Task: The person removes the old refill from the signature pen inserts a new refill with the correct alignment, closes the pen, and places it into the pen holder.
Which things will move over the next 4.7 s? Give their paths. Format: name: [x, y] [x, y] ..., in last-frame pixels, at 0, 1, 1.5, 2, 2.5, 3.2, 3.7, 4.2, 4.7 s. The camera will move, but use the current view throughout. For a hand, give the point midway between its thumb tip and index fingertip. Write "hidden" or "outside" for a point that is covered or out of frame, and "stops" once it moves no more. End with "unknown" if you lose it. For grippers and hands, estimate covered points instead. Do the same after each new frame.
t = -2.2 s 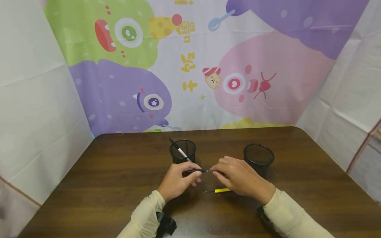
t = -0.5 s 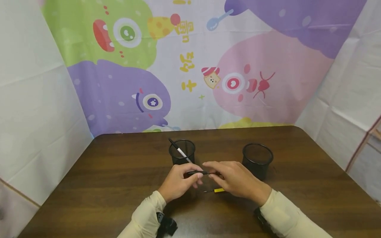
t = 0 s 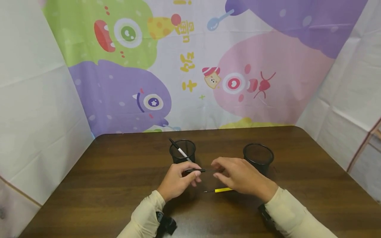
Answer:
thin pen refill: [210, 171] [210, 170] [209, 170] [209, 170] [210, 170] [210, 169] [209, 168] [208, 165] [207, 163]
yellow pen barrel: [224, 190] [224, 190] [224, 190] [224, 190] [224, 190] [224, 190] [224, 190] [224, 190] [222, 182]
right hand: [210, 169] [212, 169] [211, 170] [210, 170] [215, 172] [221, 183] [225, 188] [224, 188] [222, 182]

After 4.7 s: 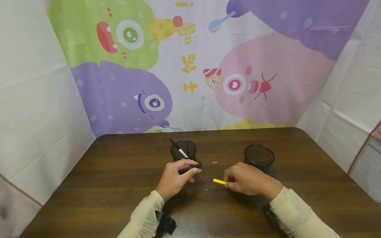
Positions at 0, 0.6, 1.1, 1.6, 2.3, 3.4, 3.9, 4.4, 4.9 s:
yellow pen barrel: [223, 182] [223, 176] [223, 173] [223, 172] [223, 170] [221, 170] [221, 170] [219, 169] [218, 171]
right hand: [223, 183] [223, 178] [222, 176] [221, 175] [222, 173] [221, 171] stops

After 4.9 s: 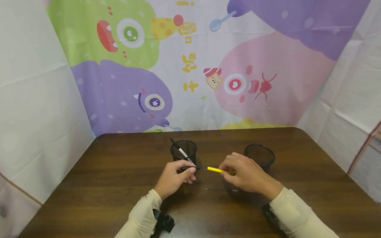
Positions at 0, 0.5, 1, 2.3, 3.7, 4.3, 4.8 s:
right hand: [218, 170] [216, 170] [215, 170] [214, 169] [212, 169] stops

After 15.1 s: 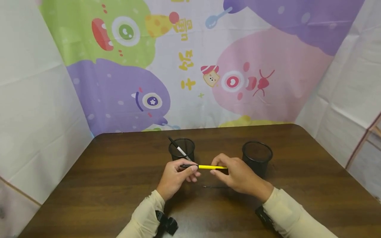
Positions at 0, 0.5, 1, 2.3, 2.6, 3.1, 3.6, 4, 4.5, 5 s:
black pen grip section: [189, 166] [190, 167] [190, 167] [190, 167] [190, 167] [191, 167] [188, 163] [186, 159] [185, 158] [184, 154]
yellow pen barrel: [210, 167] [210, 168] [209, 169] [209, 168] [209, 169] [209, 170] [206, 171] [204, 172] [202, 172] [201, 169]
left hand: [195, 164] [196, 164] [197, 165] [196, 165] [197, 165] [197, 165] [193, 161] [191, 159] [189, 157] [188, 154]

